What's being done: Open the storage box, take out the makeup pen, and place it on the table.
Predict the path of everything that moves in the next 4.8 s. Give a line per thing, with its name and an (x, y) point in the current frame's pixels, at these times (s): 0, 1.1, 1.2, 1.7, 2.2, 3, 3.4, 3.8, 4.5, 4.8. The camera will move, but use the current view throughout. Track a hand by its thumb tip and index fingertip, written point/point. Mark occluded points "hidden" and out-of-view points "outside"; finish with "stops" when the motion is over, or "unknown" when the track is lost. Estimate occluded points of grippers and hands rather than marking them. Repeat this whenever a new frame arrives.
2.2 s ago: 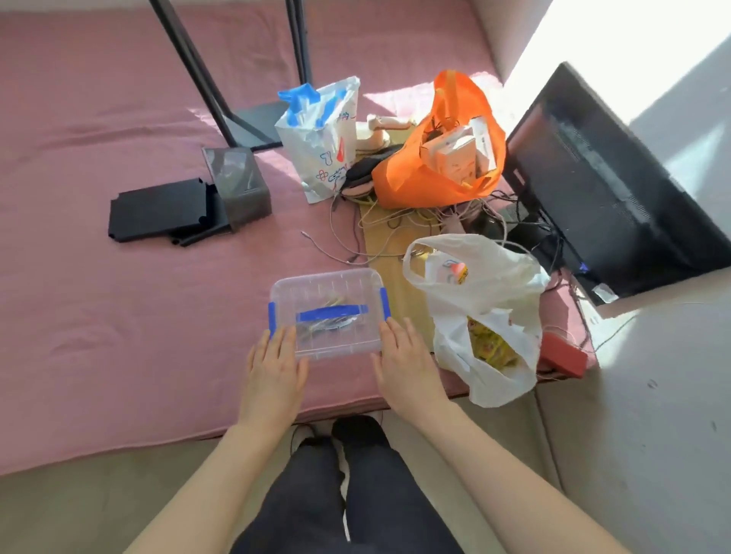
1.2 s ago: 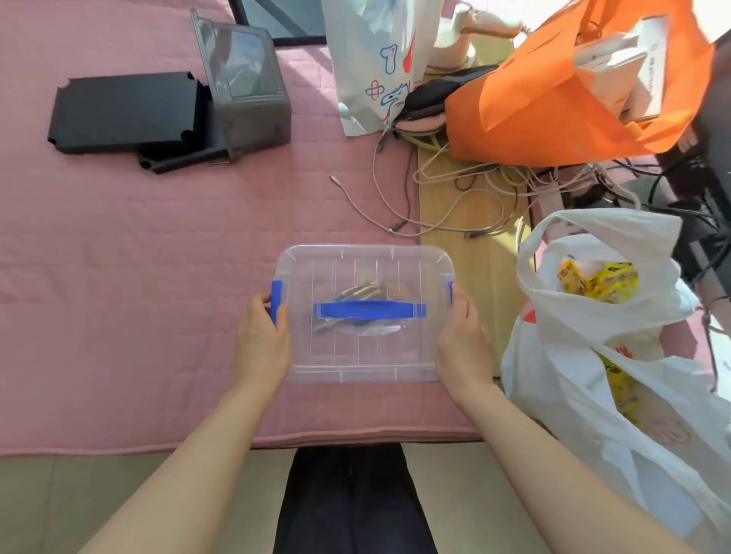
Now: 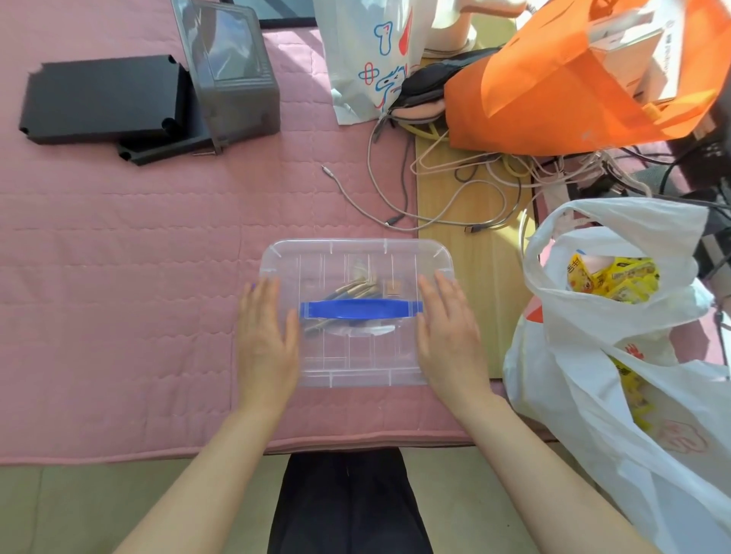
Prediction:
clear box lid with blue handle: (360, 311) (357, 258) (357, 235) (345, 167) (341, 200) stops
left hand: (288, 311)/(271, 277) (341, 264)/(341, 244) (341, 242)/(340, 220) (329, 167)/(326, 154) (325, 196)/(325, 187) (316, 197)/(329, 167) (305, 249)/(318, 223) (330, 324)/(339, 307) (355, 319)/(362, 311) (348, 321)/(355, 317)
right hand: (425, 313)/(426, 277) (380, 273)/(383, 251) (379, 249)/(383, 225) (360, 168)/(362, 150) (352, 198)/(353, 186) (363, 195)/(362, 161) (370, 253)/(371, 217) (386, 318)/(385, 286) (393, 322)/(385, 275) (395, 301)/(387, 275)

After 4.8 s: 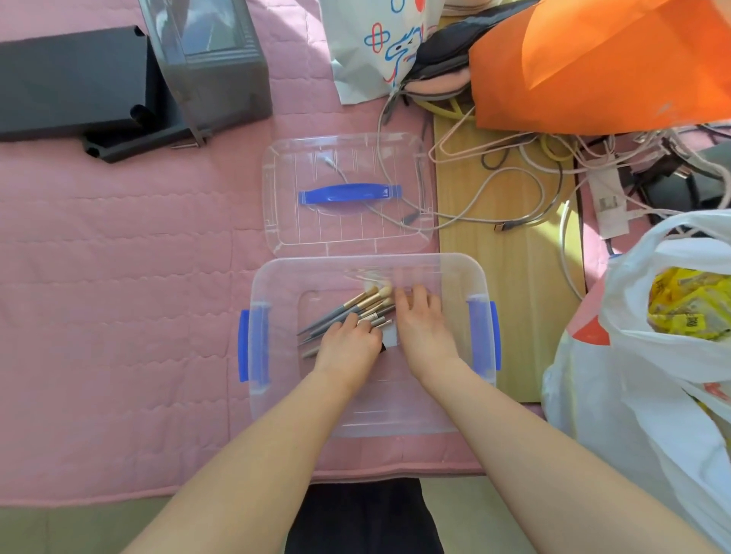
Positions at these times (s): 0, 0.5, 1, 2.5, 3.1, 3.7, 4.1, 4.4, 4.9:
white makeup pen with dark cap: (380, 320) (371, 320) (361, 322) (351, 318) (355, 300) (280, 340) (219, 550) hidden hidden
gray makeup pencil: (379, 326) (379, 326) (379, 326) (356, 326) (366, 351) (428, 436) hidden hidden hidden
short black cosmetic tube: (374, 335) (366, 336) (343, 331) hidden (321, 319) (262, 362) outside hidden hidden
left hand: (360, 341)/(368, 334) (358, 342)/(357, 330) (346, 327)/(334, 327) (334, 324)/(335, 320) (334, 328)/(343, 332) (300, 337)/(310, 387) (261, 553)/outside unknown
right hand: (414, 316)/(404, 285) (403, 341)/(401, 308) (395, 341)/(407, 322) (382, 329)/(375, 324) (412, 353)/(392, 348) (457, 474)/(466, 465) unknown

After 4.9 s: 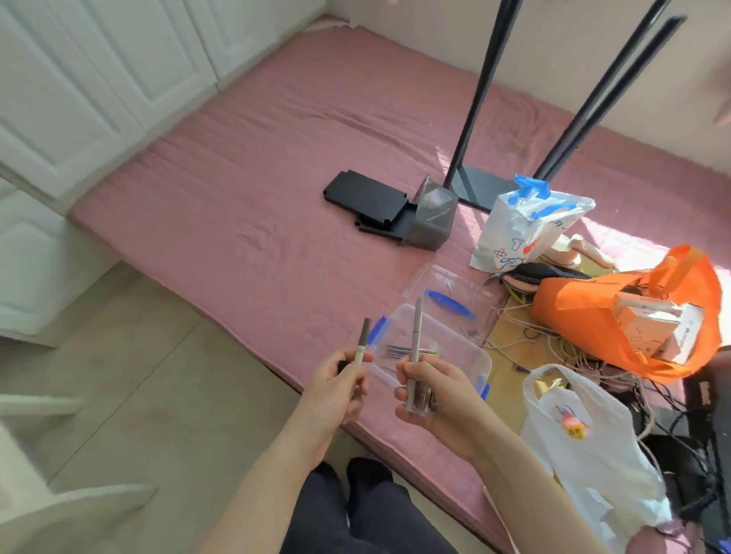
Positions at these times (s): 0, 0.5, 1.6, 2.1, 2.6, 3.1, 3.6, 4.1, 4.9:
white makeup pen with dark cap: (360, 352) outside outside outside outside outside outside outside outside
gray makeup pencil: (415, 352) (133, 394) outside outside outside outside outside outside outside
short black cosmetic tube: (344, 367) (157, 421) outside outside outside outside outside outside outside
clear case of orange eyeshadow: (423, 396) (241, 416) outside outside outside outside outside outside hidden
clear case of pink eyeshadow: (417, 401) (240, 421) outside outside outside outside outside outside hidden
left hand: (361, 370)/(374, 361) (185, 407)/(198, 400) outside outside outside outside outside outside outside
right hand: (398, 369)/(395, 371) (214, 387)/(211, 399) outside outside outside outside outside outside outside

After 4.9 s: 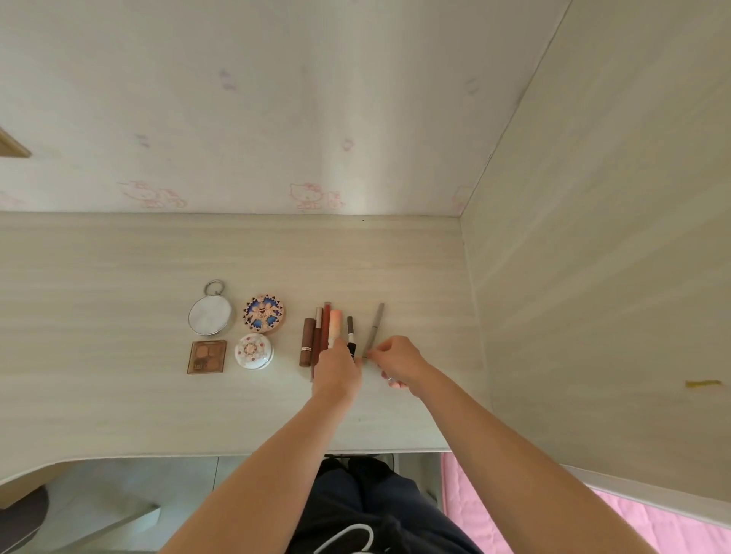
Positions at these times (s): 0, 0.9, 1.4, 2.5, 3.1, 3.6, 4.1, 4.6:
white makeup pen with dark cap: (351, 339) (342, 340) (345, 359) stops
gray makeup pencil: (373, 331) (367, 345) stops
short black cosmetic tube: (352, 350) (356, 355) (355, 371) stops
clear case of orange eyeshadow: hidden (403, 355) (418, 337) (414, 362) (395, 360) stops
clear case of pink eyeshadow: hidden (392, 360) (398, 342) (391, 333) stops
left hand: (355, 356)/(337, 330) (358, 357)/(348, 345) (390, 340)/(392, 327) (367, 345)/(380, 339) (373, 352)/(388, 337) (364, 366)/(378, 337) (364, 420)/(385, 389) (415, 532)/(455, 510)
right hand: (373, 356)/(377, 355) (398, 341)/(398, 342) (419, 324)/(416, 327) (410, 359)/(417, 352) (398, 353)/(408, 351) (415, 373)/(424, 352) (399, 445)/(430, 416) outside

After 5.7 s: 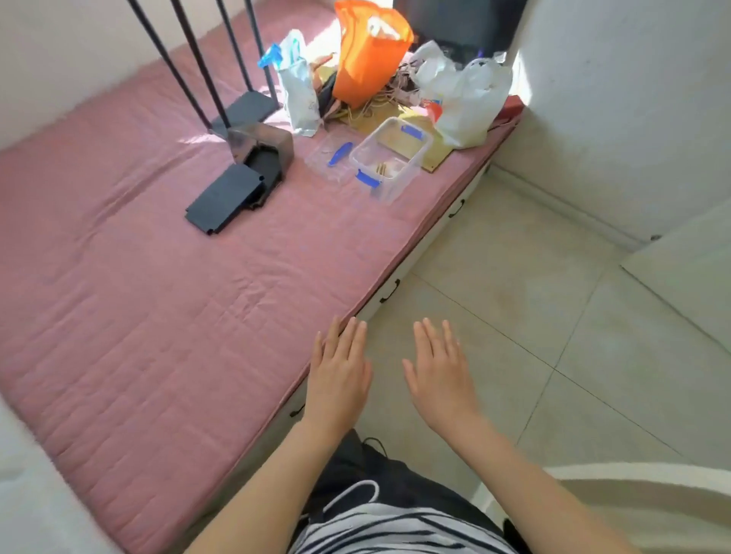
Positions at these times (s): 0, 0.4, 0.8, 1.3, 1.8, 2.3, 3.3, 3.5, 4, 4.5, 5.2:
left hand: (366, 363)/(359, 325) (390, 267)/(396, 235) (408, 220)/(415, 196) (462, 175)/(462, 154) (479, 148)/(468, 133) (437, 121)/(425, 111) (403, 121)/(394, 119) (393, 130)/(386, 129) (376, 162)/(376, 163) (371, 176)/(369, 178) (370, 179)/(370, 182)
right hand: (405, 359)/(420, 321) (439, 293)/(464, 270) (463, 239)/(491, 226) (521, 185)/(540, 172) (537, 137)/(543, 121) (494, 100)/(495, 88) (424, 99)/(416, 100) (411, 115)/(406, 116) (394, 159)/(397, 166) (392, 178)/(396, 181) (386, 171)/(390, 176)

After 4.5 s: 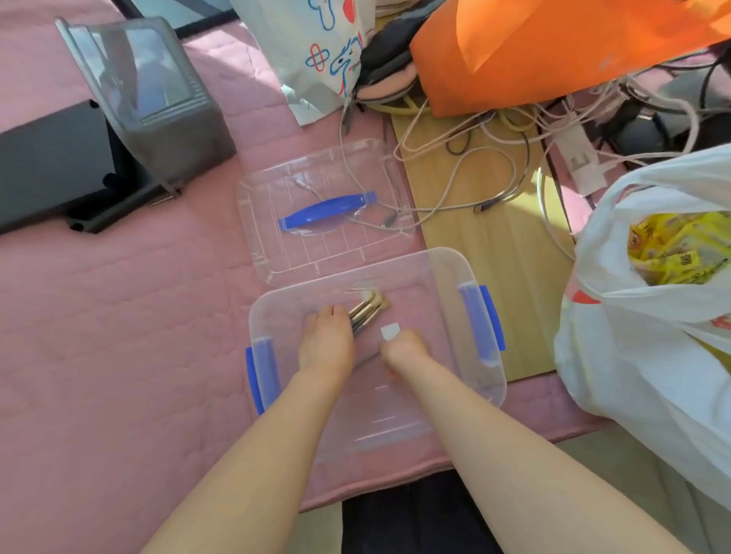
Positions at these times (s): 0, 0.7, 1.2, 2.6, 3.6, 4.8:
pair of thick gray-handled makeup brushes: (360, 314) (361, 316) (353, 321) (354, 323) (350, 320) (344, 367)
pair of thin gray-handled makeup brushes: (370, 359) (386, 320) (394, 340) (395, 327) (388, 344) (407, 344)
left hand: (331, 326)/(336, 316) (337, 319)/(338, 318) (341, 325)/(343, 317) (358, 330)/(351, 331) (353, 328)/(353, 335) (359, 347)/(367, 354)
right hand: (380, 348)/(393, 346) (387, 318)/(391, 327) (395, 311)/(388, 310) (386, 313)/(391, 317) (387, 317)/(381, 315) (397, 302)/(384, 306)

